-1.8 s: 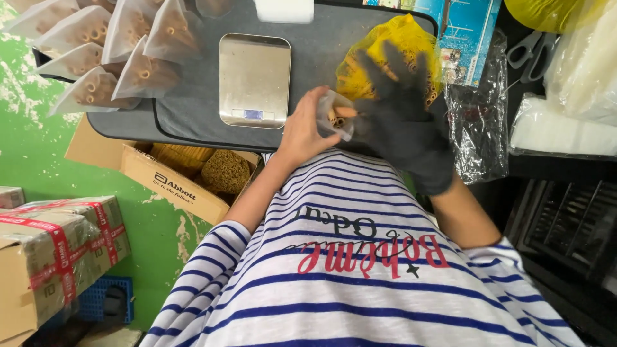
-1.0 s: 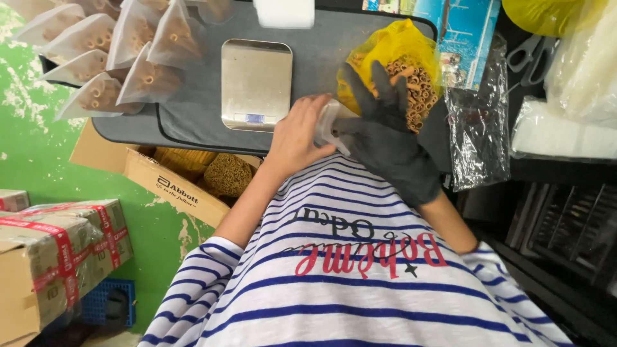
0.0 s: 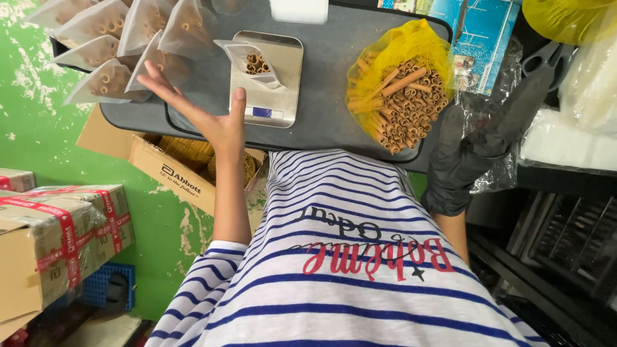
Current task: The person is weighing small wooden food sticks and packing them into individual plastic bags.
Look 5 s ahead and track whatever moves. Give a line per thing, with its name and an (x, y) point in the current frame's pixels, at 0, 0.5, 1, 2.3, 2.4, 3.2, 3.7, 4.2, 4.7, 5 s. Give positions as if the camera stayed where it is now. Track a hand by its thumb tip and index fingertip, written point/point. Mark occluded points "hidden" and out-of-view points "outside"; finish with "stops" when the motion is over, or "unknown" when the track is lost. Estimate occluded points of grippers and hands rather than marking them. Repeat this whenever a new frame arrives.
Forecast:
translucent plastic pouch: (253, 66) (253, 66) (308, 81) (401, 61) (407, 54) outside hidden hidden hidden hidden
left hand: (237, 86)/(143, 80) (237, 80)/(158, 59) (308, 94)/(306, 79) (410, 50)/(392, 57) (418, 33)/(401, 41) outside (317, 1)/outside (290, 11)/(291, 11) (304, 15)/outside (304, 7)/outside
right hand: (461, 106)/(523, 94) (449, 106)/(513, 87) (330, 120)/(364, 52) (403, 76)/(414, 56) (410, 69)/(425, 53) outside (474, 68)/(542, 36) (437, 92)/(483, 55) (437, 109)/(466, 75) (434, 108)/(461, 77)

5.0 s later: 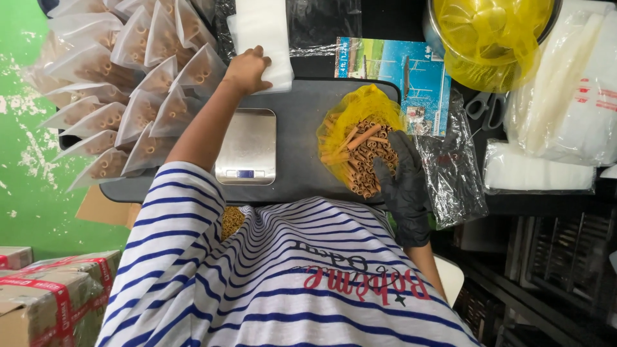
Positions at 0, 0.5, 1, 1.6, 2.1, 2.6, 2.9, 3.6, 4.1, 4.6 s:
translucent plastic pouch: (258, 43) (259, 35) (309, 143) (332, 125) (399, 122) (370, 123) (340, 103) (299, 122) (333, 119) (338, 133)
empty translucent plastic pouch: hidden (283, 73) (285, 96) (285, 96) (293, 96) (292, 81) (291, 67) stops
left hand: (270, 85)/(265, 66) (259, 69)/(263, 71) (325, 168)/(323, 166) (360, 151)/(355, 155) (264, 86)/(235, 61) (313, 56)/(294, 52) (362, 140)/(347, 149) (328, 155)/(325, 158) (342, 153)/(335, 142) (297, 120)/(286, 100)
right hand: (379, 162)/(393, 137) (370, 156)/(377, 137) (302, 186)/(313, 173) (365, 158)/(376, 149) (429, 157)/(430, 159) (394, 159)/(401, 155) (368, 144)/(375, 146) (339, 155)/(340, 144) (349, 168)/(361, 143) (335, 175)/(356, 165)

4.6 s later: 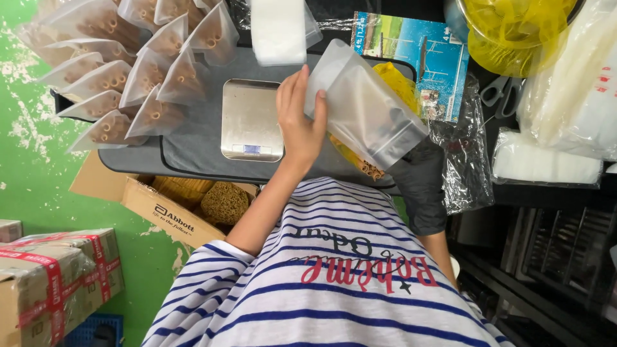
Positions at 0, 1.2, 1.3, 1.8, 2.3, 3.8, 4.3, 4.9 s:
translucent plastic pouch: (364, 104) (372, 103) (362, 113) (323, 132) (319, 133) (325, 133) (318, 127) (318, 132)
cinnamon stick: hidden hidden hidden (377, 116) (398, 117) hidden hidden hidden
left hand: (319, 91)/(310, 66) (340, 119)/(325, 42) (355, 154)/(361, 64) (330, 148)/(318, 112) (326, 151)/(321, 112) (328, 148)/(318, 105) (323, 141)/(306, 101) (323, 147)/(303, 106)
right hand: (360, 147)/(382, 138) (388, 135)/(397, 98) (372, 137)/(377, 110) (400, 116)/(395, 101) (413, 119)/(419, 113) (389, 110)/(386, 109) (411, 117)/(408, 122) (380, 122)/(378, 116)

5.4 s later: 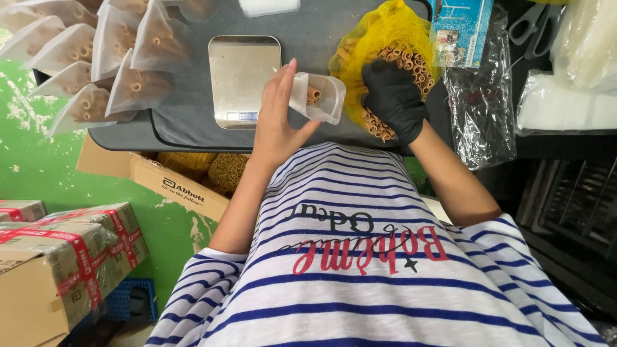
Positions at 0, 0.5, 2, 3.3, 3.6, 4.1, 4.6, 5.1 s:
translucent plastic pouch: (313, 96) (317, 95) (310, 91) (327, 96) (324, 104) (326, 102) stops
cinnamon stick: hidden hidden hidden (383, 71) (340, 97) (334, 98) hidden hidden
cinnamon stick: hidden hidden hidden hidden hidden hidden (372, 92) (392, 95)
left hand: (320, 114)/(293, 65) (326, 114)/(299, 64) (316, 104)/(305, 65) (332, 115)/(309, 72) (334, 122)/(320, 81) (337, 121)/(318, 77) (336, 123)/(319, 76) (332, 125)/(319, 82)
right hand: (363, 90)/(370, 75) (363, 96)/(366, 86) (409, 81)/(414, 61) (394, 73)/(393, 63) (350, 114)/(340, 102) (338, 97)/(339, 68) (376, 97)/(382, 75) (415, 128)/(414, 108)

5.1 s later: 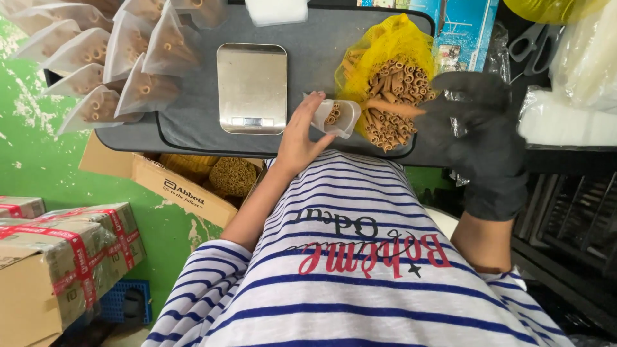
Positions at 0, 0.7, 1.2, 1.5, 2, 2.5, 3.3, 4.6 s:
translucent plastic pouch: (334, 116) (329, 118) (330, 119) (329, 120) (335, 122) (331, 117) (317, 114) (235, 80)
left hand: (336, 135)/(325, 94) (336, 138)/(317, 96) (335, 139)/(317, 97) (336, 139)/(317, 96) (339, 142)/(323, 101) (335, 134)/(318, 95) (331, 136)/(304, 89) (222, 104)/(135, 94)
right hand: (416, 141)/(416, 121) (376, 104)/(380, 97) (385, 84)/(392, 56) (373, 88)/(379, 87) (382, 80)/(402, 58) (378, 113)/(383, 111) (378, 97)/(384, 87) (450, 79)/(478, 49)

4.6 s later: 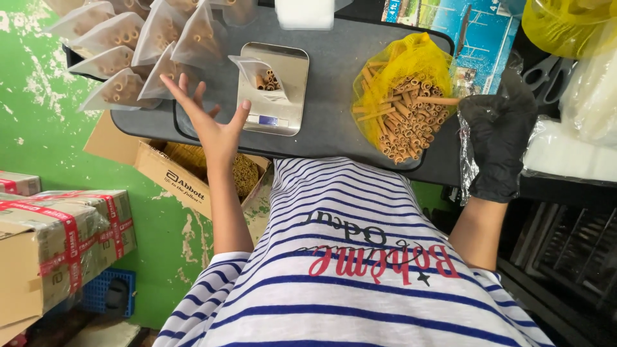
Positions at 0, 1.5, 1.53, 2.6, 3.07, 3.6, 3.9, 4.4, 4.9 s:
translucent plastic pouch: (261, 77) (343, 123) (344, 122) (346, 124) (340, 126) (345, 123) (342, 121) (260, 82) (251, 80)
left hand: (245, 98)/(164, 79) (351, 148)/(332, 93) (350, 148)/(333, 93) (358, 148)/(340, 100) (353, 147)/(341, 106) (359, 145)/(344, 101) (354, 143)/(343, 101) (285, 97)/(235, 70) (254, 99)/(161, 94)
right hand: (467, 99)/(497, 73) (391, 97)/(403, 91) (387, 98)/(399, 92) (340, 118)/(345, 80) (375, 99)/(371, 64) (347, 119)/(343, 79) (355, 108)/(343, 76) (434, 83)/(423, 84) (410, 91)/(415, 96)

